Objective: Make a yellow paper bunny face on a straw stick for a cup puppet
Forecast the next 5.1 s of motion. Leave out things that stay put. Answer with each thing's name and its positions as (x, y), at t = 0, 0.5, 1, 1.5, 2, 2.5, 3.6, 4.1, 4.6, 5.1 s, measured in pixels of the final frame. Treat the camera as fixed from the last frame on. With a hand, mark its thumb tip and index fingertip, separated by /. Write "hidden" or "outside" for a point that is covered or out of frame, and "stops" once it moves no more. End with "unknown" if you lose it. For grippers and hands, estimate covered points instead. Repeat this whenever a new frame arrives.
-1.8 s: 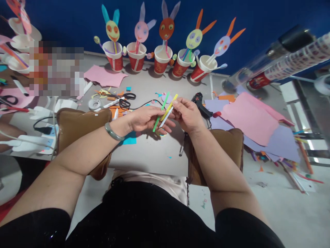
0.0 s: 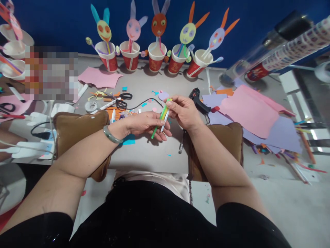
left hand: (170, 123)/(168, 127) (169, 126)/(166, 130) (168, 117)/(168, 122) (169, 116)/(170, 122) (170, 115)/(168, 120) (170, 115)/(169, 121) (173, 119)/(170, 125) (171, 118)/(171, 125) (170, 116)/(170, 123) (170, 115)/(169, 122)
right hand: (166, 102)/(166, 102) (178, 92)/(181, 96) (173, 99)/(174, 100) (167, 102)/(168, 102) (174, 97)/(171, 94) (170, 102)/(169, 101) (164, 106)/(176, 105) (166, 105)/(167, 95) (162, 109)/(163, 98) (163, 107)/(161, 101)

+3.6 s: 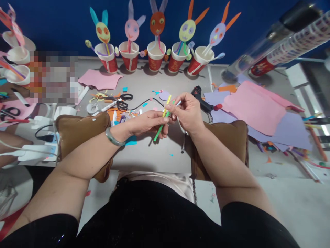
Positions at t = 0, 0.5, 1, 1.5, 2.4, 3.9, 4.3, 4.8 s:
bunch of green, yellow and white straws: (164, 118) (165, 116) (164, 117) (162, 118) (161, 120) (159, 124) stops
right hand: (164, 106)/(176, 104) (166, 105)/(167, 95) (162, 109)/(163, 98) (163, 107)/(162, 100) (162, 111)/(159, 103) (162, 108)/(165, 112) (166, 103)/(164, 110) (164, 101)/(163, 107)

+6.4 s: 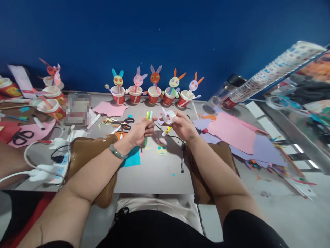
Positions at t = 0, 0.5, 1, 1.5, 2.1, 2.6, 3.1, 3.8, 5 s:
roll of clear tape: (169, 117) (162, 125) (162, 121) (161, 123) (162, 123) (163, 126) (163, 124) stops
left hand: (156, 118)/(156, 119) (158, 120)/(156, 119) (161, 121)/(155, 125) (160, 121)/(155, 121) (161, 123)/(157, 123) (162, 126)/(155, 126) (160, 126)/(156, 127) (159, 127)/(155, 125) (158, 125)/(157, 126)
right hand: (173, 118)/(172, 119) (164, 131)/(165, 129) (160, 130)/(162, 126) (160, 131)/(160, 118) (161, 130)/(162, 116) (163, 128)/(162, 123) (164, 126)/(163, 120) stops

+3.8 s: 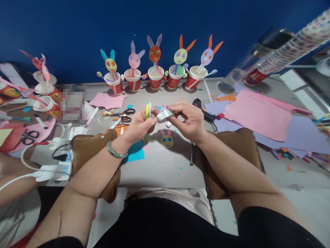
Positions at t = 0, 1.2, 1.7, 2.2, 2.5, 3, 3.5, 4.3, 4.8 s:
left hand: (161, 119)/(156, 116) (160, 115)/(160, 116) (156, 116)/(155, 119) (164, 115)/(157, 120) (168, 116)/(162, 114) (162, 114)/(159, 114) (159, 112)/(159, 112) (159, 119)/(155, 124) (159, 118)/(158, 119)

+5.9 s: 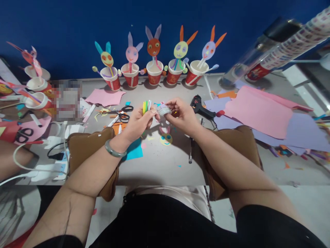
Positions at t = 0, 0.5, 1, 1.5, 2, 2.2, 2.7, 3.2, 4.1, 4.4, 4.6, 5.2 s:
bunch of green, yellow and white straws: (146, 111) (146, 112) (146, 112) (147, 111) (147, 112) (148, 113) (146, 113) (142, 110) (136, 108) stops
roll of clear tape: (163, 110) (165, 112) (164, 115) (165, 114) (166, 113) (167, 113) (167, 114) (161, 109) (151, 106) (151, 107) (150, 107) (147, 103)
left hand: (157, 108)/(155, 117) (156, 112)/(158, 118) (156, 114)/(158, 119) (155, 114)/(158, 118) (163, 115)/(157, 119) (165, 116)/(158, 121) (162, 114)/(157, 119) (157, 107)/(149, 110) (149, 101)/(147, 108) (148, 101)/(145, 107) (148, 102)/(145, 107) (146, 99)/(146, 107)
right hand: (163, 115)/(165, 108) (167, 115)/(163, 108) (163, 117)/(157, 113) (164, 115)/(158, 113) (169, 116)/(160, 105) (165, 115)/(162, 103) (165, 111)/(165, 99) (167, 107)/(168, 100) (182, 112)/(178, 108) (176, 120)/(171, 116) (178, 113)/(176, 110) (202, 112)/(199, 112)

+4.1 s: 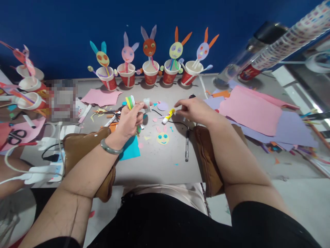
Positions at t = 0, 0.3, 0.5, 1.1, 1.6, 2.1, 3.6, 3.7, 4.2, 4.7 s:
bunch of green, yellow and white straws: (133, 107) (133, 107) (132, 107) (130, 107) (126, 104) (151, 119) (156, 147) (156, 147) (155, 145) (140, 110)
roll of clear tape: (147, 105) (147, 106) (147, 106) (143, 103) (138, 98) (160, 123) hidden hidden hidden (155, 109)
black-handled scissors: (115, 112) (115, 112) (115, 112) (115, 112) (115, 112) (115, 112) (107, 110) (105, 110) (126, 96) (179, 96)
left hand: (146, 101)/(144, 108) (144, 100)/(141, 106) (144, 101)/(141, 106) (142, 98)/(142, 106) (137, 92)/(136, 103) (165, 123)/(159, 129) (157, 164)/(156, 163) (156, 165)/(156, 163) (157, 162)/(155, 161) (155, 111)/(154, 117)
right hand: (178, 111)/(174, 108) (172, 119)/(168, 115) (174, 112)/(172, 109) (197, 110)/(194, 111) (176, 112)/(176, 110) (189, 95)/(204, 61) (121, 111)/(122, 111) (122, 111)/(125, 113) (166, 104)/(172, 106) (182, 113)/(186, 113)

